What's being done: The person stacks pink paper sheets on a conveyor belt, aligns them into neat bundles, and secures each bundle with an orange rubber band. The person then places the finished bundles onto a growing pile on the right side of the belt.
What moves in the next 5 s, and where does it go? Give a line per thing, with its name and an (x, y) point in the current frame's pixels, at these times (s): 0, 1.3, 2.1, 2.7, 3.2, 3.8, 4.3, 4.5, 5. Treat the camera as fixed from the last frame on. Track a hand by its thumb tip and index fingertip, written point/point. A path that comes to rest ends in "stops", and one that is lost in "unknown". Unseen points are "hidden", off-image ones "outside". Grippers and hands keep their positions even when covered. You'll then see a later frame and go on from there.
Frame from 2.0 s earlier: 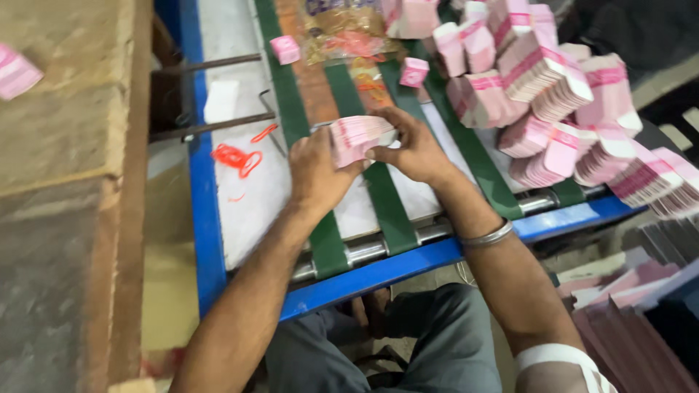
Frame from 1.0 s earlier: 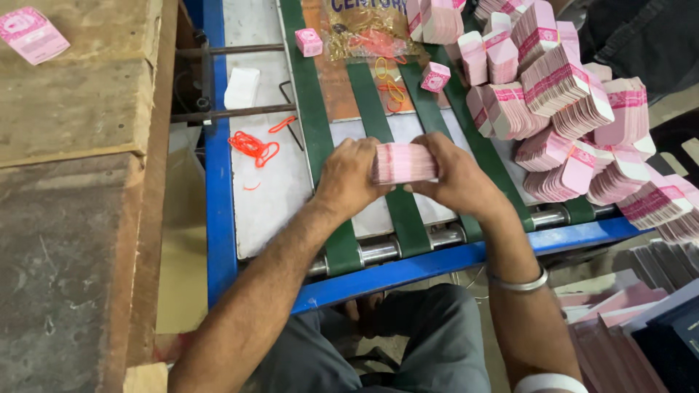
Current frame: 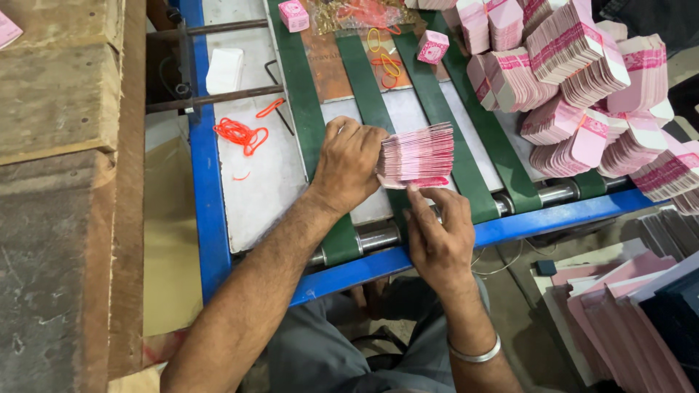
right hand: (410, 212)/(410, 184) (405, 214)/(410, 190) (400, 217)/(405, 183) stops

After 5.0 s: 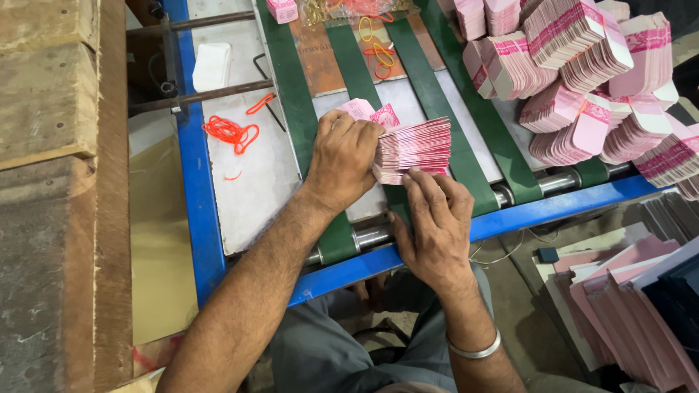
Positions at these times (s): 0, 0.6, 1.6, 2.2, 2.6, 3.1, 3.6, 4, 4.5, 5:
right hand: (394, 216)/(405, 177) (390, 219)/(412, 170) (392, 214)/(407, 173) (392, 218)/(405, 174) (390, 216)/(414, 169) (393, 214)/(419, 166) (393, 213)/(412, 166) (394, 214)/(410, 171) (393, 214)/(411, 169) (391, 214)/(418, 164)

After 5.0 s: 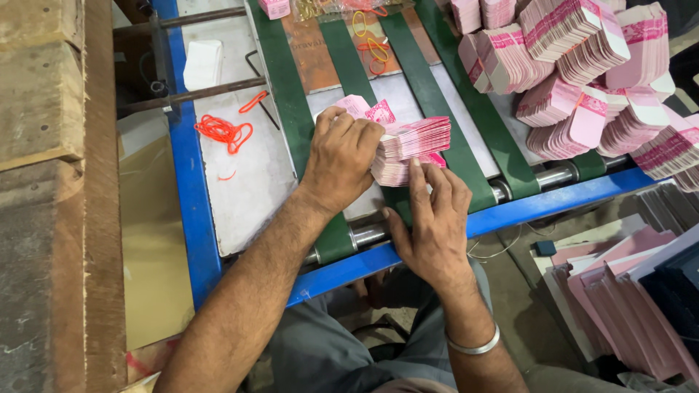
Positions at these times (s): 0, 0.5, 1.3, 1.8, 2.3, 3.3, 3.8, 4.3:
right hand: (388, 212)/(414, 162) (388, 211)/(410, 163) (390, 210)/(409, 164) (389, 213)/(412, 163) (390, 208)/(411, 158) (393, 209)/(410, 161) (392, 209)/(413, 159) (401, 198)/(413, 152)

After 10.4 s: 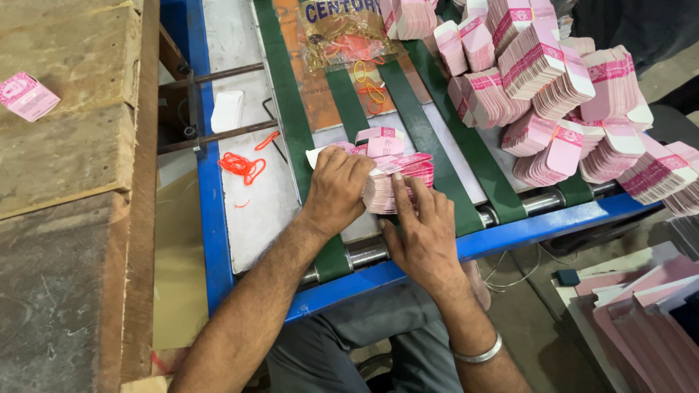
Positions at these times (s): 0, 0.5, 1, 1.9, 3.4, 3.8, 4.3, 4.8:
stack of pink paper carton blanks: (396, 181) (398, 182) (386, 185) (394, 179) (375, 183) stops
left hand: (358, 184)/(372, 165) (364, 188)/(373, 169) (391, 215)/(373, 162) (382, 207)/(365, 152) (381, 215)/(353, 168) (376, 218)/(349, 173) (377, 215)/(356, 174) (379, 214)/(356, 170)
right hand: (386, 224)/(396, 175) (388, 222)/(398, 176) (396, 210)/(388, 156) (403, 195)/(410, 151) (393, 202)/(398, 158) (389, 204)/(397, 158) stops

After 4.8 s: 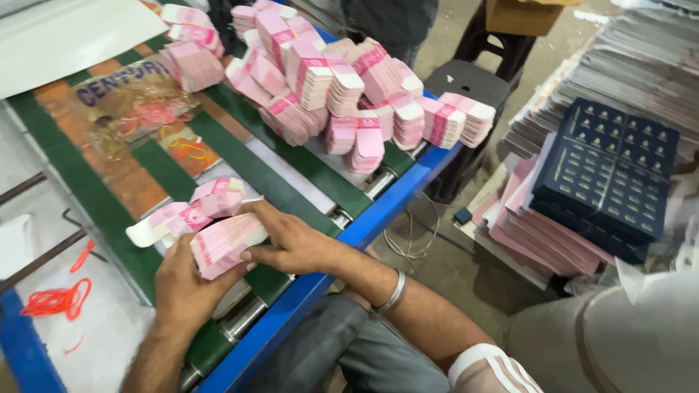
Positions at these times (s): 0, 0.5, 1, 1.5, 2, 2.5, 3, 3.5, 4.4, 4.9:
stack of pink paper carton blanks: (227, 243) (231, 246) (234, 243) (243, 240) (247, 238) (247, 237) (249, 236) (247, 238) (247, 238) (206, 227)
left hand: (249, 267)/(207, 234) (251, 269)/(213, 236) (254, 267)/(218, 236) (258, 268)/(220, 238) (261, 268)/(220, 236) (262, 267)/(221, 237) (261, 266)/(220, 235) (257, 264)/(218, 236) (258, 264)/(219, 237) (228, 255)/(186, 219)
right hand: (247, 258)/(241, 212) (244, 262)/(241, 216) (244, 256)/(242, 211) (252, 256)/(251, 216) (254, 256)/(256, 215) (253, 256)/(256, 213) (258, 255)/(258, 214) (256, 258)/(253, 214) (256, 258)/(255, 215) (274, 218)/(268, 184)

